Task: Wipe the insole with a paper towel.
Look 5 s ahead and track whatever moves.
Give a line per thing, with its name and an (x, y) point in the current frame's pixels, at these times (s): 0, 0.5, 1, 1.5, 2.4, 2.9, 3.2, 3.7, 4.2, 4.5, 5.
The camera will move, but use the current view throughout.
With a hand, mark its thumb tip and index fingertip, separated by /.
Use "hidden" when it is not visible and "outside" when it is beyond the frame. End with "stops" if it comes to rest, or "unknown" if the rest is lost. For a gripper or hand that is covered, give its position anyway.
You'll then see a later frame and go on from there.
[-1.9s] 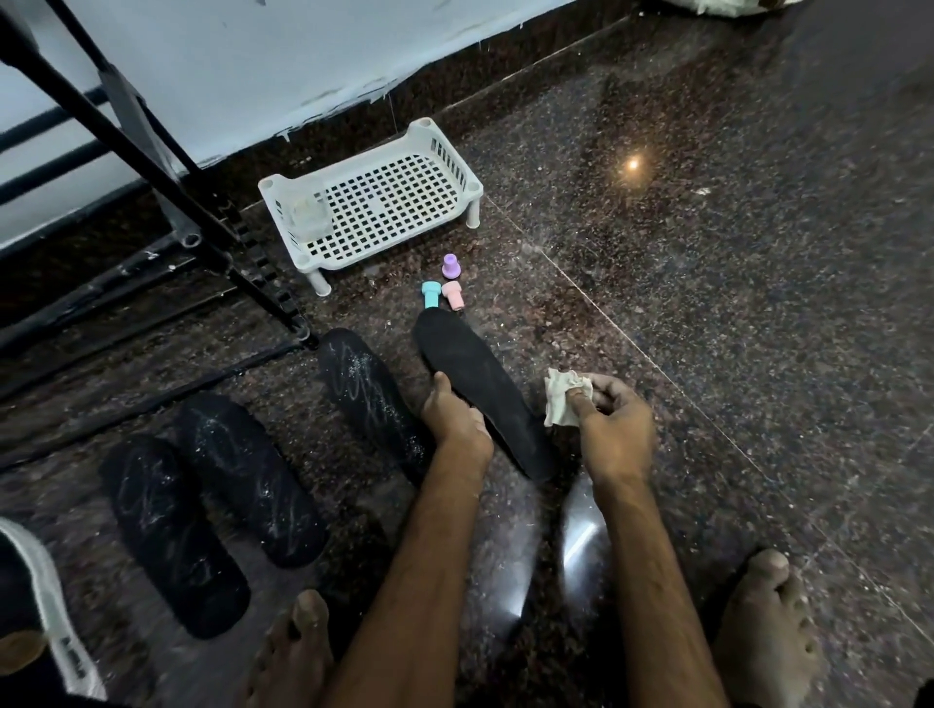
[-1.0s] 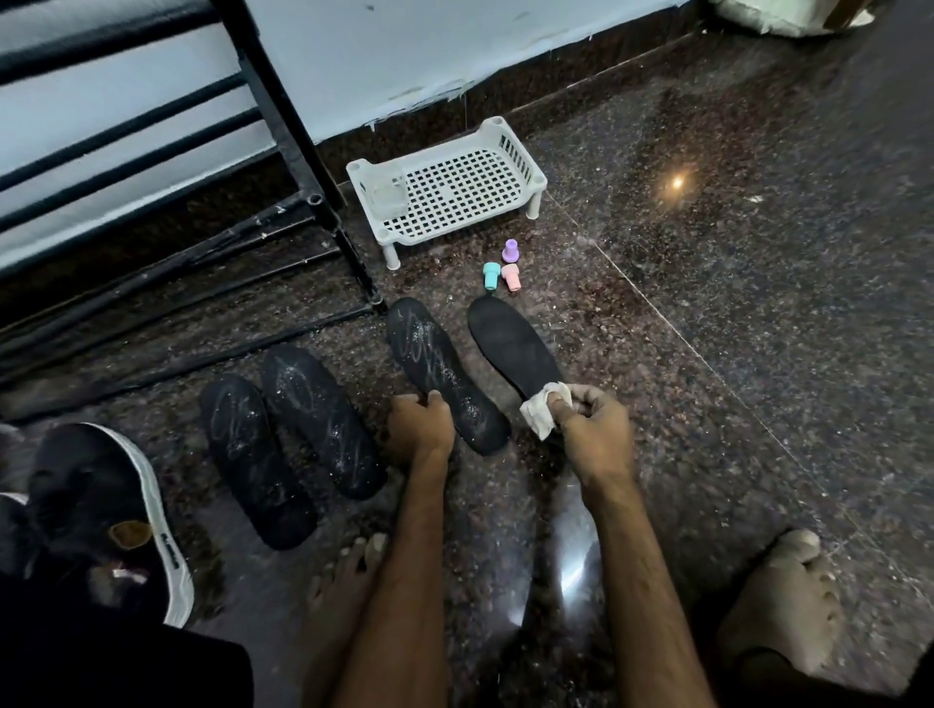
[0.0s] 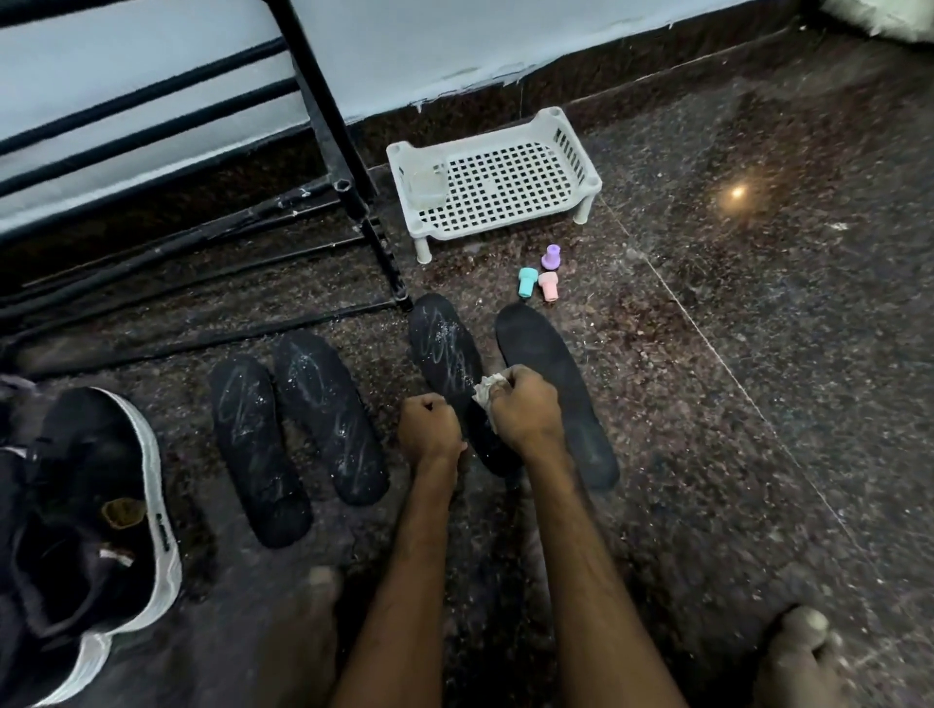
black insole with white smears: (458, 380) (474, 435) (452, 439) (362, 593) outside (325, 576) (316, 558) (278, 562) (298, 602) outside (364, 652)
crumpled white paper towel: (489, 393) (508, 448) (512, 412) (488, 513) (352, 522) outside (430, 559) outside outside (396, 511) outside
left hand: (435, 406)/(451, 403) (452, 413)/(461, 425) (437, 380)/(434, 356) (227, 263)/(426, 248) (250, 227)/(498, 265) (183, 207)/(428, 222) (167, 211)/(408, 213) (120, 204)/(377, 207) (163, 235)/(399, 226) (229, 240)/(489, 241) (194, 238)/(459, 227)
right hand: (501, 386)/(495, 391) (523, 435)/(517, 436) (517, 410)/(502, 396) (507, 502)/(486, 483) (398, 551)/(374, 536) (532, 665)/(529, 648) (476, 591)/(462, 580) (518, 705)/(506, 688) (528, 680)/(516, 652) (413, 517)/(394, 516) outside/(435, 701)

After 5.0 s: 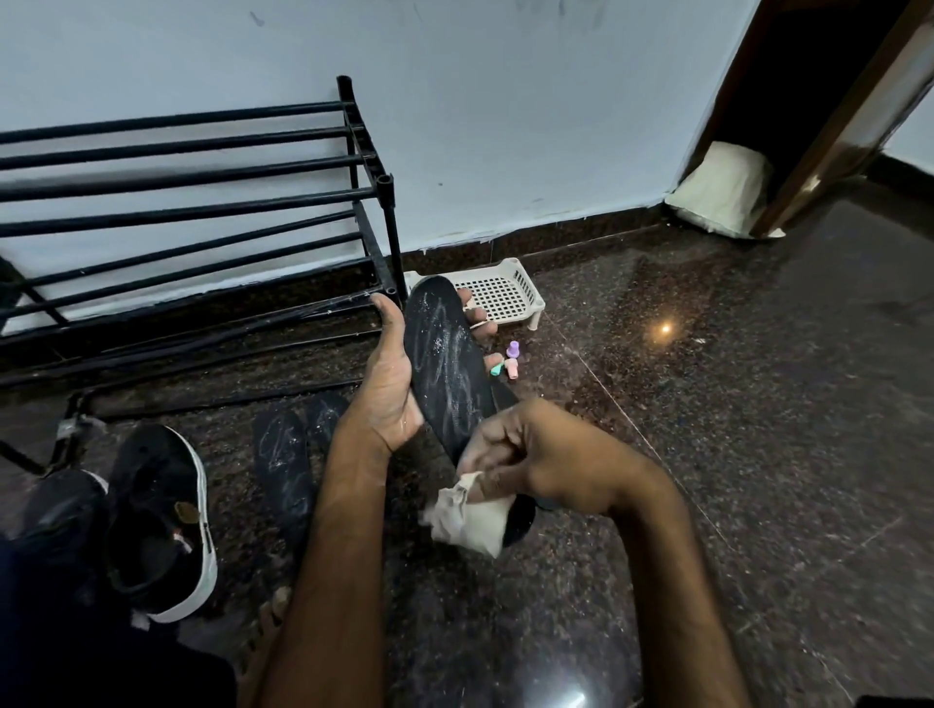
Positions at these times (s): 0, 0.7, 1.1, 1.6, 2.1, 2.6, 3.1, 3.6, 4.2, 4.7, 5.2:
black insole with white smears: (460, 401) (444, 403) (426, 398) (445, 411) (481, 450) (498, 453) (515, 464) (510, 462) (521, 465) (520, 462) (525, 469)
crumpled white paper towel: (468, 517) (496, 463) (491, 462) (507, 502) (550, 388) (612, 361) (522, 332) (518, 354) (502, 345) (543, 335) (488, 348)
left hand: (389, 294)/(474, 303) (360, 294)/(452, 297) (328, 294)/(426, 288) (365, 295)/(454, 301) (447, 316)/(518, 338) (463, 316)/(537, 341) (494, 322)/(550, 336) (483, 321)/(544, 339) (489, 323)/(547, 345) (494, 322)/(554, 340) (482, 321)/(542, 338)
right hand: (472, 489)/(467, 479) (514, 464)/(509, 456) (517, 476)/(509, 468) (510, 483)/(505, 474) (552, 372)/(557, 362) (612, 346)/(619, 340) (527, 343)/(520, 317) (518, 361)/(517, 348) (511, 351)/(504, 342) (537, 333)/(539, 315) (490, 356)/(482, 342)

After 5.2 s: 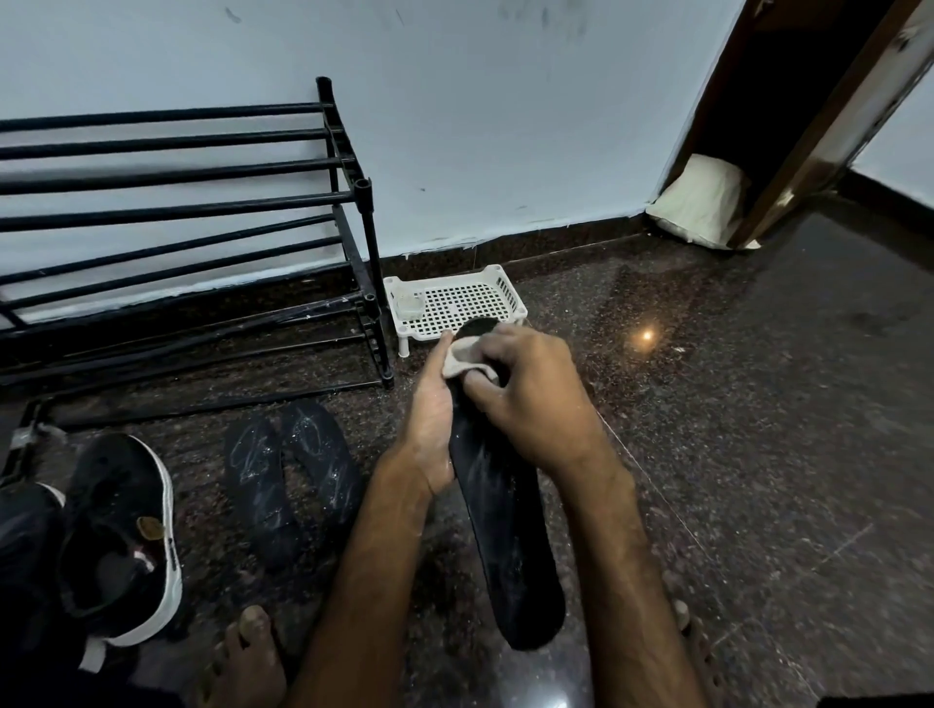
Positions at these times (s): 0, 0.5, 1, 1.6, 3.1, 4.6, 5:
black insole with white smears: (502, 483) (498, 482) (499, 484) (498, 483) (482, 479) (474, 484) (476, 497)
crumpled white paper towel: (466, 359) (517, 350) (470, 364) (463, 355) (467, 378) (456, 359) (475, 349)
left hand: (460, 331)/(521, 350) (465, 335)/(523, 355) (462, 328)/(526, 352) (460, 332)/(521, 351) (412, 320)/(517, 345) (389, 319)/(519, 347) (400, 322)/(526, 357)
right hand: (467, 368)/(459, 352) (513, 353)/(510, 337) (474, 369)/(464, 353) (463, 365)/(455, 347) (469, 380)/(458, 365) (458, 362)/(444, 338) (477, 353)/(463, 331)

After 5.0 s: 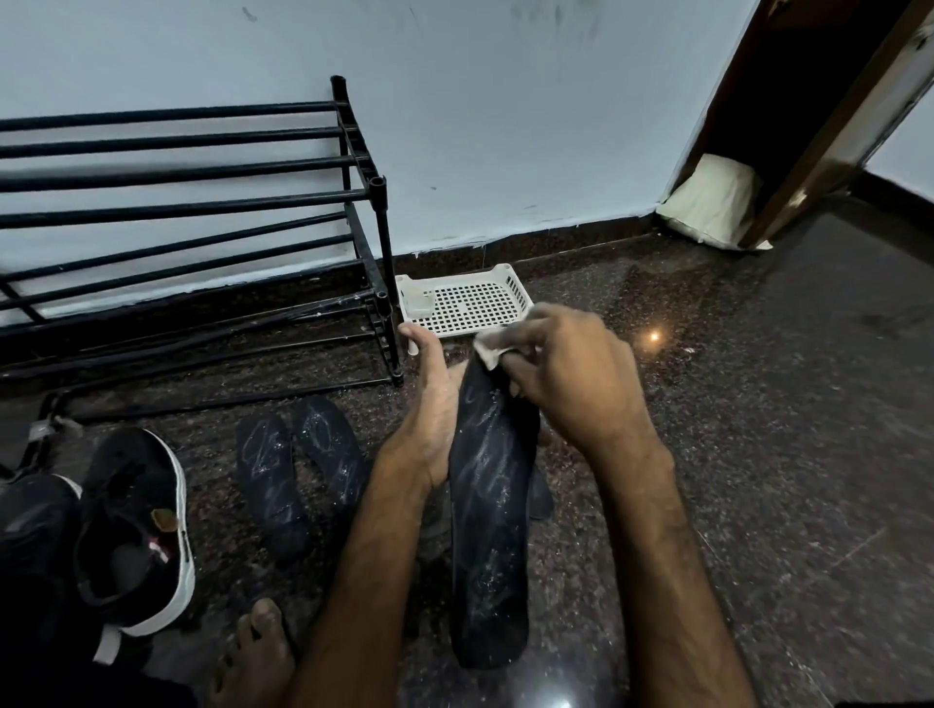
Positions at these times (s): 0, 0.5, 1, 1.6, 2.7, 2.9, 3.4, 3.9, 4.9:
black insole with white smears: (490, 493) (485, 493) (497, 473) (480, 444) (473, 409) (481, 414) (509, 432) (496, 428) (514, 435)
crumpled white paper towel: (490, 346) (515, 381) (533, 349) (553, 364) (538, 371) (584, 315) (531, 337) (497, 356) (511, 337)
left hand: (416, 318)/(540, 355) (418, 315)/(529, 342) (436, 316)/(529, 342) (411, 307)/(498, 319) (417, 312)/(508, 311) (441, 308)/(513, 317) (469, 316)/(551, 338) (453, 315)/(539, 342) (480, 325)/(543, 347)
right hand: (492, 350)/(478, 328) (519, 380)/(499, 367) (534, 344)/(527, 331) (530, 355)/(534, 350) (525, 366)/(524, 360) (569, 321)/(577, 304) (535, 339)/(537, 333) (490, 358)/(492, 360) (506, 341)/(503, 340)

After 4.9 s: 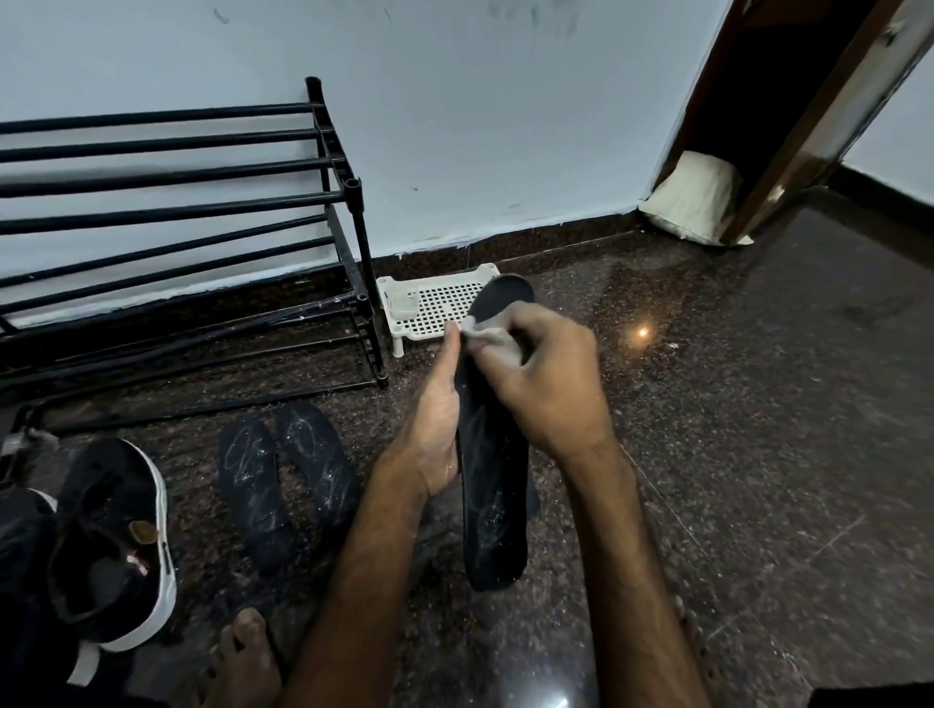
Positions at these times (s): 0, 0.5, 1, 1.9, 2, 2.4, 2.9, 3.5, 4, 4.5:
black insole with white smears: (493, 435) (485, 421) (502, 436) (479, 435) (483, 435) (483, 433) (476, 429) (479, 419) (489, 413) (478, 413)
crumpled white paper towel: (486, 337) (492, 363) (532, 310) (507, 381) (539, 325) (538, 323) (492, 370) (588, 322) (496, 345) (492, 346)
left hand: (456, 326)/(521, 346) (439, 324)/(522, 338) (459, 324)/(534, 344) (472, 330)/(539, 356) (477, 328)/(545, 357) (478, 327)/(542, 355) (460, 325)/(528, 340) (450, 314)/(523, 336) (453, 309)/(524, 324) (441, 312)/(520, 329)
right hand: (480, 341)/(478, 341) (493, 364)/(490, 366) (535, 319)/(533, 312) (506, 376)/(506, 375) (536, 324)/(539, 319) (541, 327)/(541, 317) (497, 367)/(494, 356) (594, 318)/(606, 307) (508, 358)/(499, 334) (511, 360)/(493, 335)

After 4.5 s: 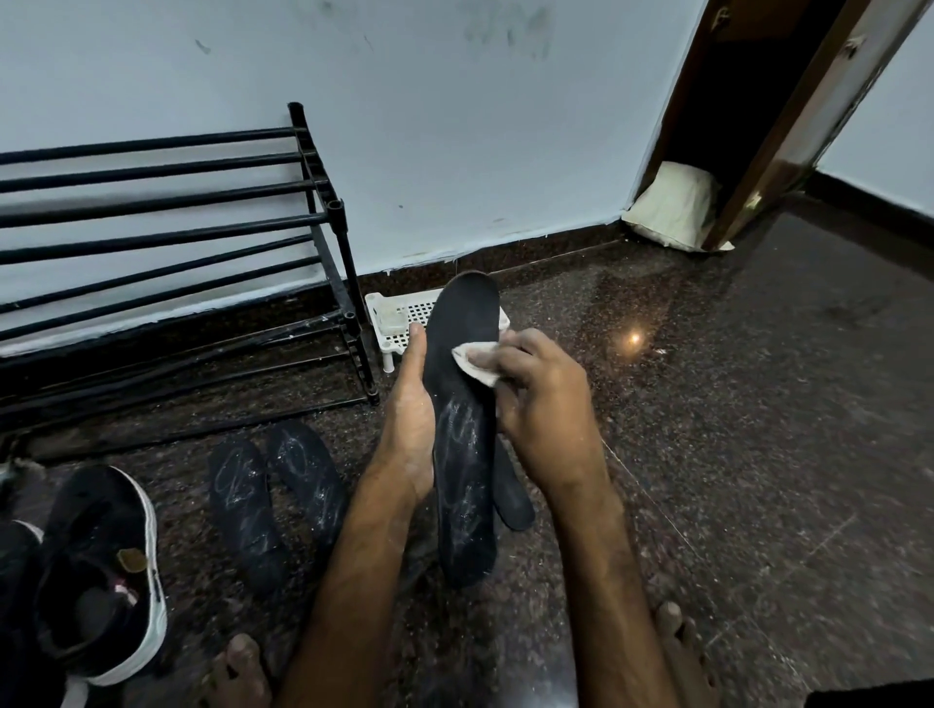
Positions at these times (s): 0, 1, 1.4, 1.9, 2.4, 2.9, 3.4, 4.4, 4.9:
black insole with white smears: (464, 428) (470, 440) (464, 432) (457, 432) (451, 430) (457, 432) (459, 437) (447, 433) (444, 430)
crumpled white paper towel: (476, 361) (485, 337) (479, 333) (479, 373) (512, 371) (536, 348) (544, 348) (542, 383) (516, 368)
left hand: (425, 330)/(503, 343) (444, 335)/(509, 345) (432, 333)/(497, 341) (422, 330)/(499, 347) (411, 330)/(482, 349) (423, 330)/(492, 352) (434, 335)/(504, 367) (422, 336)/(484, 365) (416, 341)/(494, 359)
right hand: (495, 374)/(476, 350) (497, 356)/(490, 334) (497, 349)/(489, 324) (502, 383)/(478, 367) (526, 375)/(508, 360) (543, 364)/(542, 329) (549, 365)/(548, 339) (543, 381)/(536, 367) (493, 353)/(494, 354)

